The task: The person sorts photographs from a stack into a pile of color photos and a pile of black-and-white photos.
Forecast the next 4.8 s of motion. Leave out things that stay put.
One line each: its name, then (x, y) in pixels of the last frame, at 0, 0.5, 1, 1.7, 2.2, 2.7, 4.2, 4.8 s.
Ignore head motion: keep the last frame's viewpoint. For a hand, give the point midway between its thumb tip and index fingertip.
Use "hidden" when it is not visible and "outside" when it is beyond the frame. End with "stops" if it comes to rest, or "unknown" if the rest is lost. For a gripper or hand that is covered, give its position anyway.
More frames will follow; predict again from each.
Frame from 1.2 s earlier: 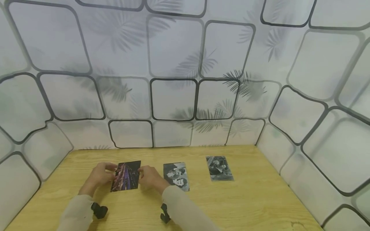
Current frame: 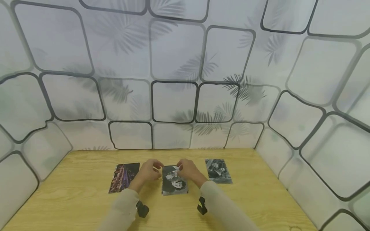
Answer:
black-and-white photo of two people: (175, 180) (175, 179) (176, 179) (179, 172) (185, 171) (201, 168) (218, 169) (218, 170)
left hand: (161, 171) (164, 171) (166, 172) (169, 169) (174, 168) (190, 166) (209, 170) (209, 168)
right hand: (178, 170) (183, 169) (184, 169) (187, 166) (193, 164) (209, 162) (225, 164) (225, 164)

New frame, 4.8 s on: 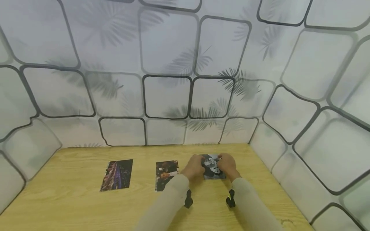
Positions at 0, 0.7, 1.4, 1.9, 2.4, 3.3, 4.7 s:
left hand: (203, 164) (189, 163) (161, 165) (158, 169) stops
right hand: (219, 160) (199, 157) (182, 164) (181, 166) (181, 169) (179, 173) (176, 174)

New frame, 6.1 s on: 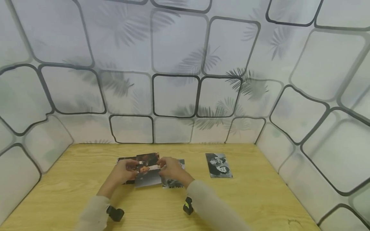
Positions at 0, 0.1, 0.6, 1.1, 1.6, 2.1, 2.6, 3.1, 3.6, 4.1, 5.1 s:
dark color photo of person in suit: (148, 170) (146, 170) (135, 169) (128, 168) (127, 168) stops
left hand: (139, 168) (137, 169) (125, 168) (119, 167) (118, 168) (118, 168) (125, 165) (146, 167) (158, 168) (162, 168) (165, 171)
right hand: (158, 169) (156, 170) (146, 171) (141, 170) (138, 170) (138, 171) (144, 168) (160, 164) (175, 163) (183, 164) (186, 168)

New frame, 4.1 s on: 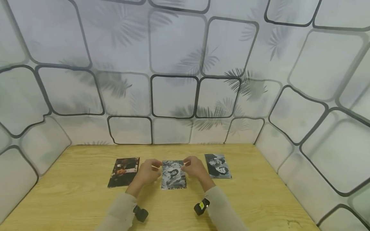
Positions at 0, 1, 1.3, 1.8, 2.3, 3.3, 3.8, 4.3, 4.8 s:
black-and-white photo of a woman: (173, 175) (175, 174) (175, 174) (173, 175) (178, 173) (204, 161) (215, 159) (218, 162) (218, 166)
left hand: (161, 169) (164, 172) (164, 172) (164, 173) (169, 173) (195, 161) (205, 162) (208, 164) (208, 166)
right hand: (182, 165) (185, 169) (184, 169) (184, 169) (187, 168) (214, 161) (226, 160) (229, 163) (230, 166)

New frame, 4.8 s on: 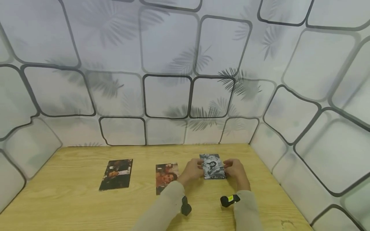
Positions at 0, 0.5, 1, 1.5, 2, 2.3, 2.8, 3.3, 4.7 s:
reddish color portrait photo: (167, 178) (167, 178) (167, 178) (167, 178) (167, 178) (167, 179) (167, 180) (166, 180) (125, 171)
left hand: (203, 167) (201, 166) (193, 162) (177, 159) (165, 164) (161, 167) (159, 171) (159, 171) (119, 166)
right hand: (224, 166) (224, 164) (209, 161) (187, 167) (178, 171) (177, 171) (176, 172) (173, 173) (140, 170)

